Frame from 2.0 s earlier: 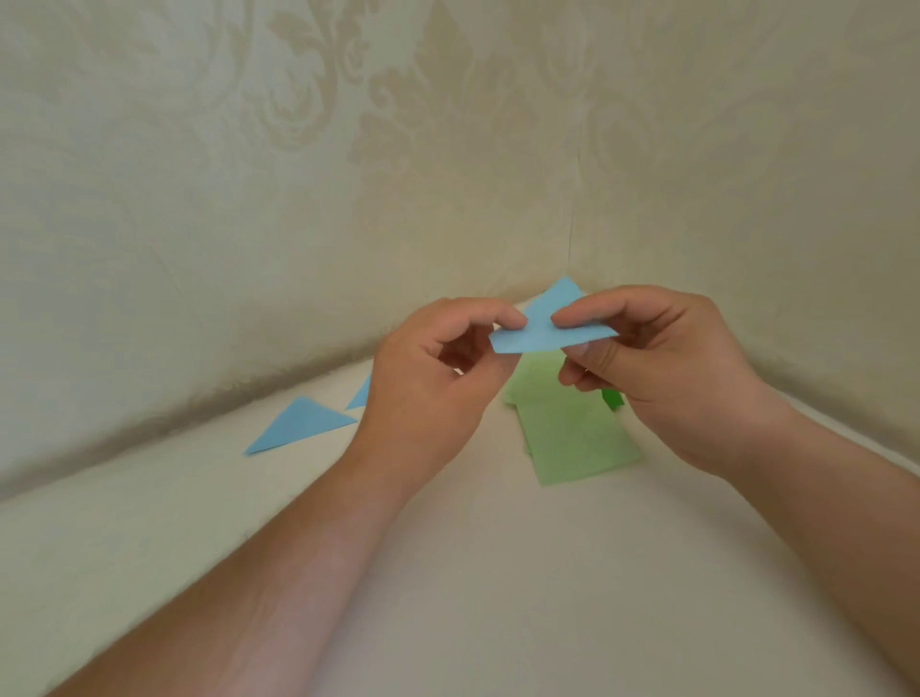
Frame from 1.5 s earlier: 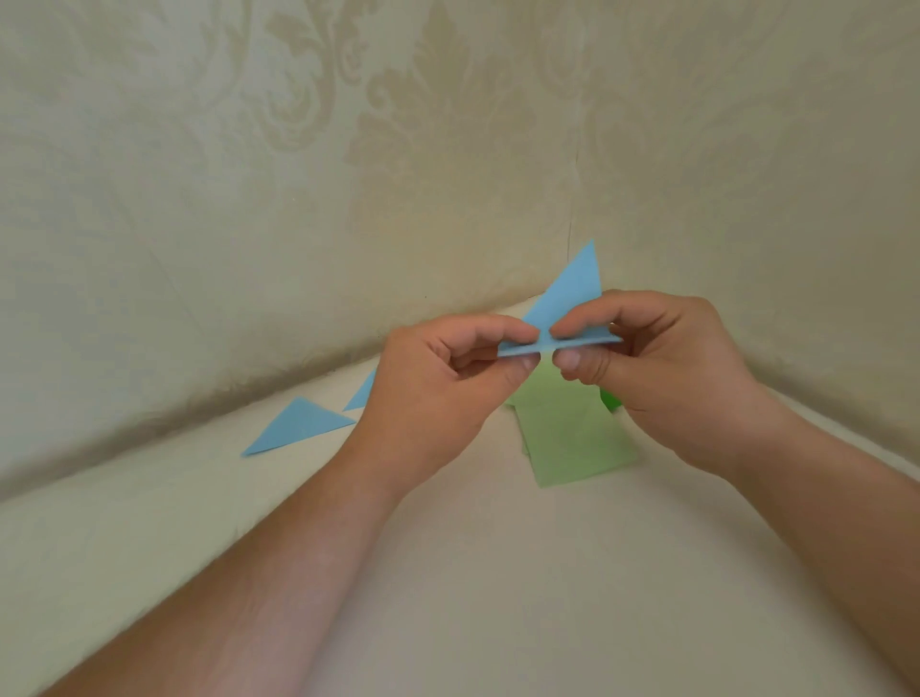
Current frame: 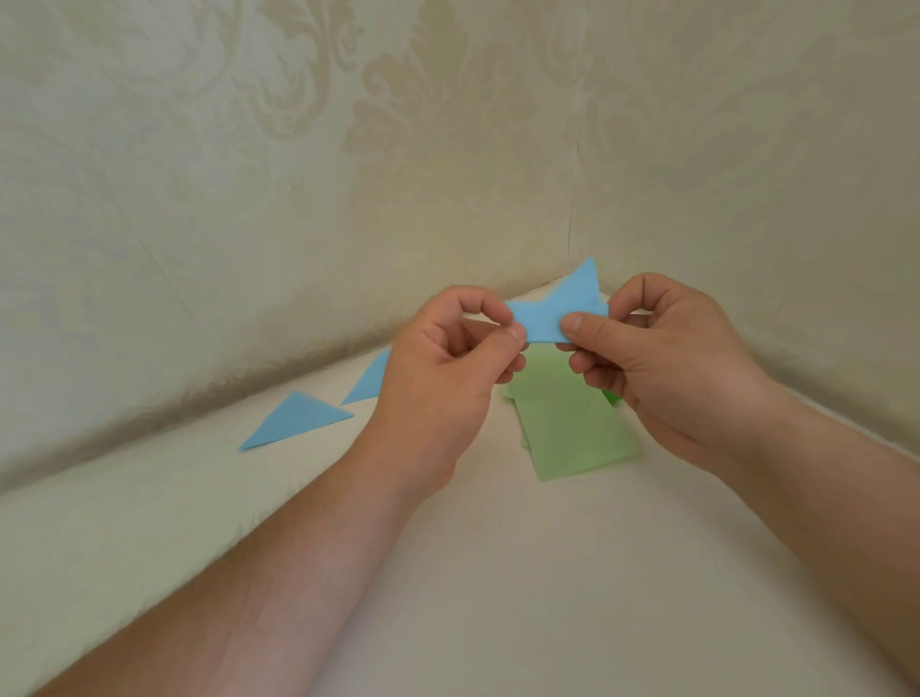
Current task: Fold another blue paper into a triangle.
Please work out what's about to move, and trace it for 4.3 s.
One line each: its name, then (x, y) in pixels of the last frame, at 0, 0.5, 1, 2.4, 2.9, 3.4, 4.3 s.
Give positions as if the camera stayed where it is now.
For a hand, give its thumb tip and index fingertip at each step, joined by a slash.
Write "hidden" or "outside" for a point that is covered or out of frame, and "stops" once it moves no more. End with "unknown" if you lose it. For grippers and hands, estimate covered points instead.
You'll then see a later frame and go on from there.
blue paper sheet: (562, 309) (554, 332) (560, 347) (556, 356) (571, 368) (556, 372) (536, 368)
left hand: (512, 333)/(508, 316) (531, 337)/(535, 321) (513, 332)/(515, 320) (516, 332)/(520, 323) (520, 332)/(535, 331) (523, 342)/(532, 356) (516, 343)/(523, 354)
right hand: (567, 318)/(612, 317) (572, 323)/(573, 307) (566, 316)/(566, 313) (560, 319)/(558, 315) (559, 330)/(561, 345) (544, 339)/(549, 348) (546, 338)/(550, 346)

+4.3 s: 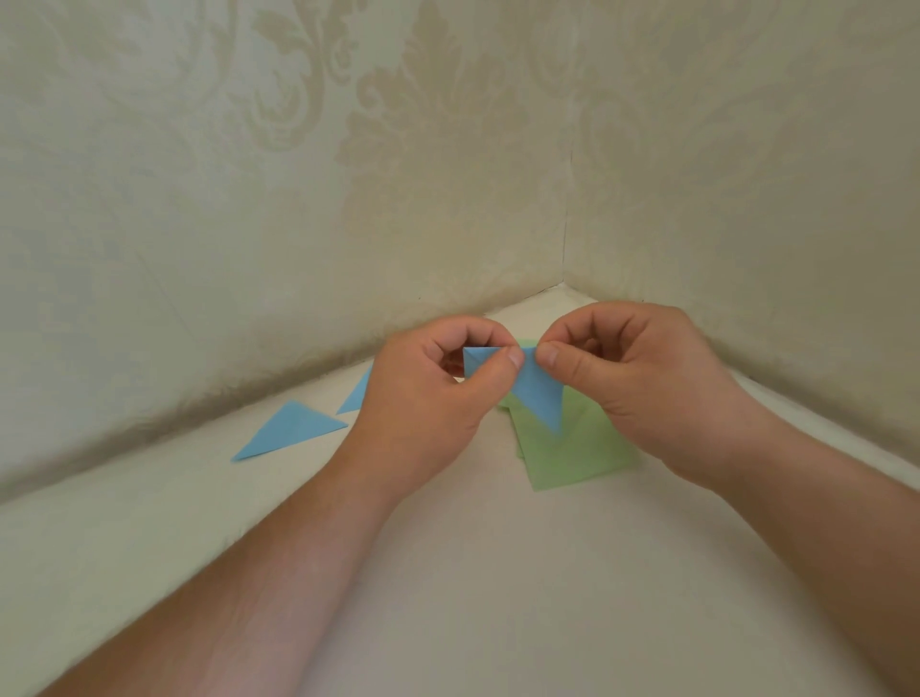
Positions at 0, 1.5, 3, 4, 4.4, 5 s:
blue paper sheet: (529, 378) (541, 375) (556, 361) (529, 343) (549, 357) (544, 361)
left hand: (510, 353)/(516, 364) (512, 355)/(520, 365) (480, 340)/(497, 343) (475, 331)/(494, 337) (492, 345)/(514, 352) (500, 346)/(518, 346)
right hand: (540, 348)/(543, 355) (562, 347)/(567, 359) (583, 330)/(586, 338) (577, 309)/(556, 336) (562, 332)/(561, 345) (565, 311)/(538, 353)

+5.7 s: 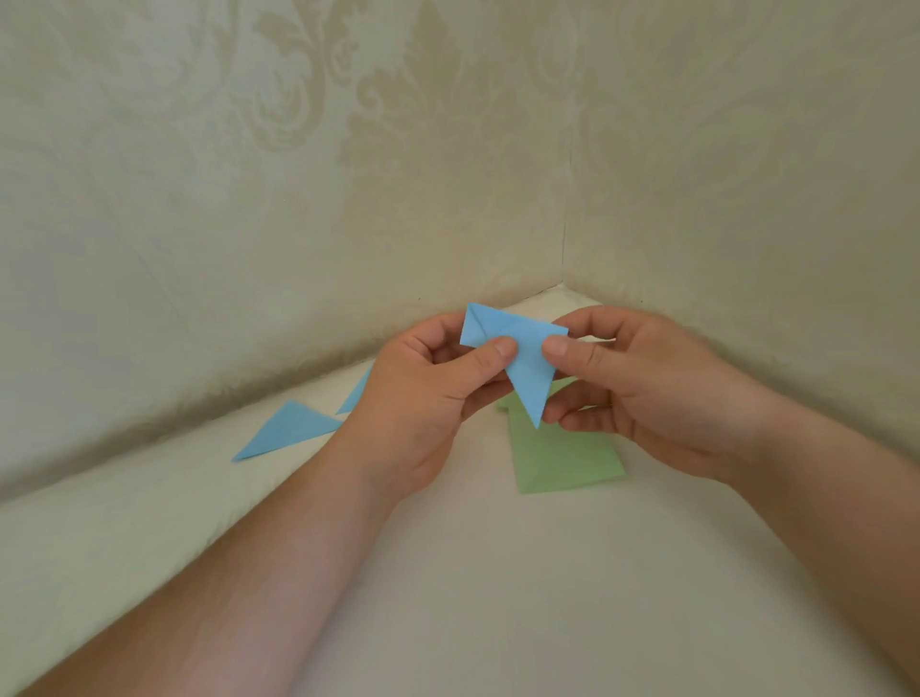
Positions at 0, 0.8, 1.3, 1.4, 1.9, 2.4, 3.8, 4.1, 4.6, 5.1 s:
blue paper sheet: (523, 352) (540, 338) (540, 333) (539, 333) (530, 329) (559, 332) (522, 335) (531, 319) (521, 337) (522, 333)
left hand: (508, 348)/(509, 329) (501, 344)/(509, 326) (544, 375)/(528, 326) (537, 363)/(522, 321) (534, 355)/(504, 287) (554, 381)/(536, 298) (528, 380)/(518, 281) (516, 378)/(493, 239) (505, 384)/(525, 315) (496, 361)/(528, 315)
right hand: (545, 342)/(536, 359) (562, 342)/(568, 345) (571, 340)/(571, 340) (576, 338)/(570, 341) (546, 355)/(549, 298) (572, 339)/(547, 305) (554, 336)/(552, 320) (565, 323)/(569, 325) (574, 331)/(547, 344) (549, 363)/(543, 344)

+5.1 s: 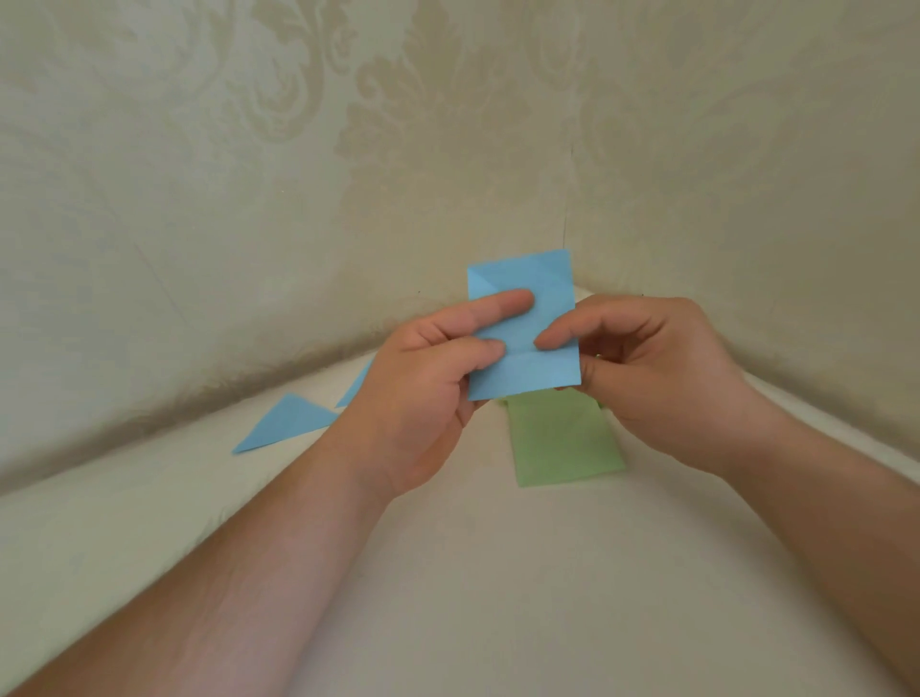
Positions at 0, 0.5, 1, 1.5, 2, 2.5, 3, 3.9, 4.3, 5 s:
blue paper sheet: (523, 325) (530, 311) (538, 283) (543, 268) (540, 283) (537, 289) (535, 288) (539, 290) (544, 288) (542, 298)
left hand: (497, 353)/(529, 308) (493, 336)/(520, 308) (507, 340)/(513, 317) (517, 334)/(506, 321) (517, 331)/(512, 310) (511, 333)/(509, 315) (509, 331)/(513, 319) (506, 331)/(519, 319) (508, 331)/(517, 315) (527, 352)/(534, 323)
right hand: (550, 356)/(544, 336) (543, 354)/(551, 332) (554, 343)/(566, 326) (564, 312)/(571, 311) (564, 314)/(605, 297) (555, 326)/(580, 291) (556, 321)/(571, 288) (558, 316)/(568, 288) (538, 350)/(528, 346) (540, 354)/(534, 360)

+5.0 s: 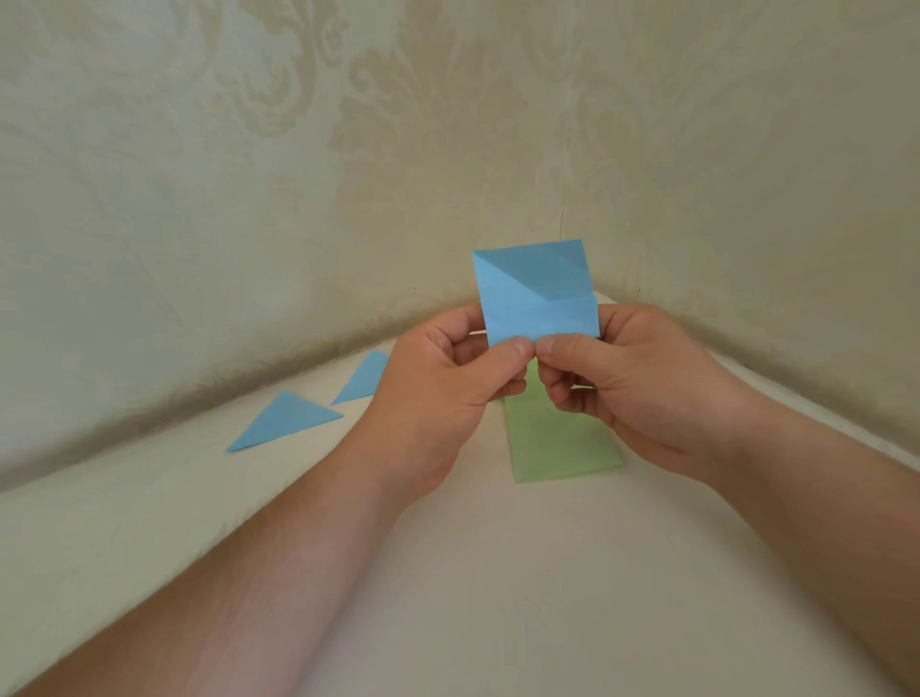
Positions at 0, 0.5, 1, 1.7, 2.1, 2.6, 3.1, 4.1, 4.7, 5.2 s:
blue paper sheet: (538, 293) (526, 295) (519, 294) (506, 296) (509, 298) (504, 287) (513, 291) (525, 281) stops
left hand: (523, 347)/(530, 319) (508, 343)/(511, 306) (501, 340)/(501, 301) (491, 345)/(490, 305) (492, 346)/(492, 306) (533, 349)/(542, 358) (521, 347)/(529, 350) (504, 336)/(523, 345) (499, 330)/(509, 346) (486, 320)/(509, 336)
right hand: (536, 350)/(530, 356) (538, 353)/(529, 358) (536, 353)/(550, 365) (536, 355)/(556, 366) (544, 357)/(566, 368) (536, 347)/(559, 364) (547, 344)/(571, 361) (559, 337)/(584, 352) (559, 340)/(581, 351) (558, 337)/(580, 345)

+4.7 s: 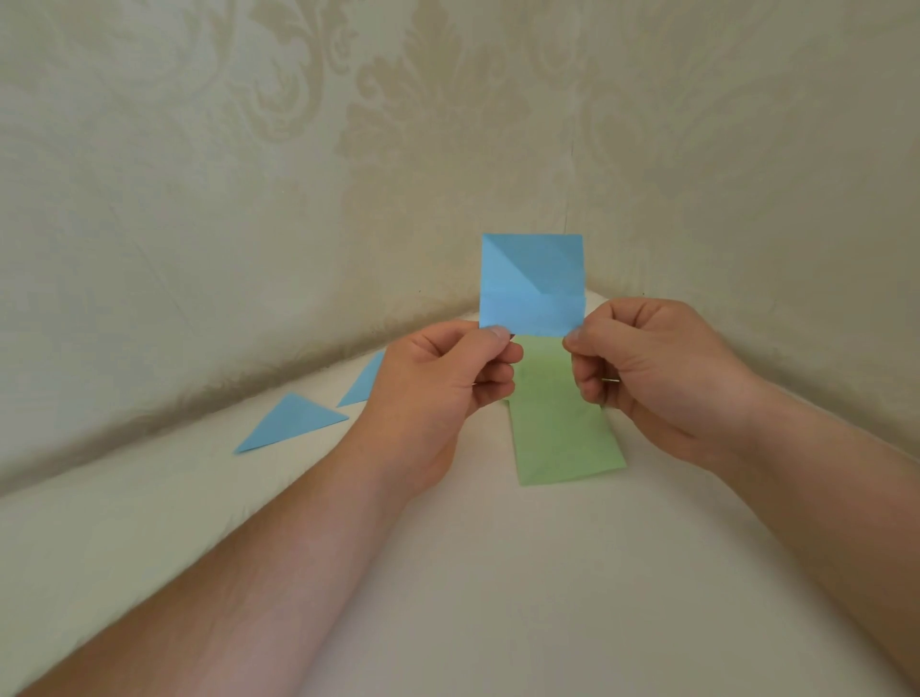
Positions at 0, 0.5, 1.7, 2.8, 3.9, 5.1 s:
blue paper sheet: (532, 285) (534, 281) (566, 373) (583, 360) (575, 384) (561, 404)
left hand: (504, 334)/(514, 349) (491, 324)/(514, 339) (520, 358)/(530, 345) (522, 362)/(536, 349) (532, 364)/(535, 346) (525, 358)/(536, 368)
right hand: (563, 343)/(585, 355) (562, 341)/(585, 349) (567, 363)/(542, 356) (566, 337)/(553, 335) (549, 347)/(559, 352) (542, 358)/(545, 366)

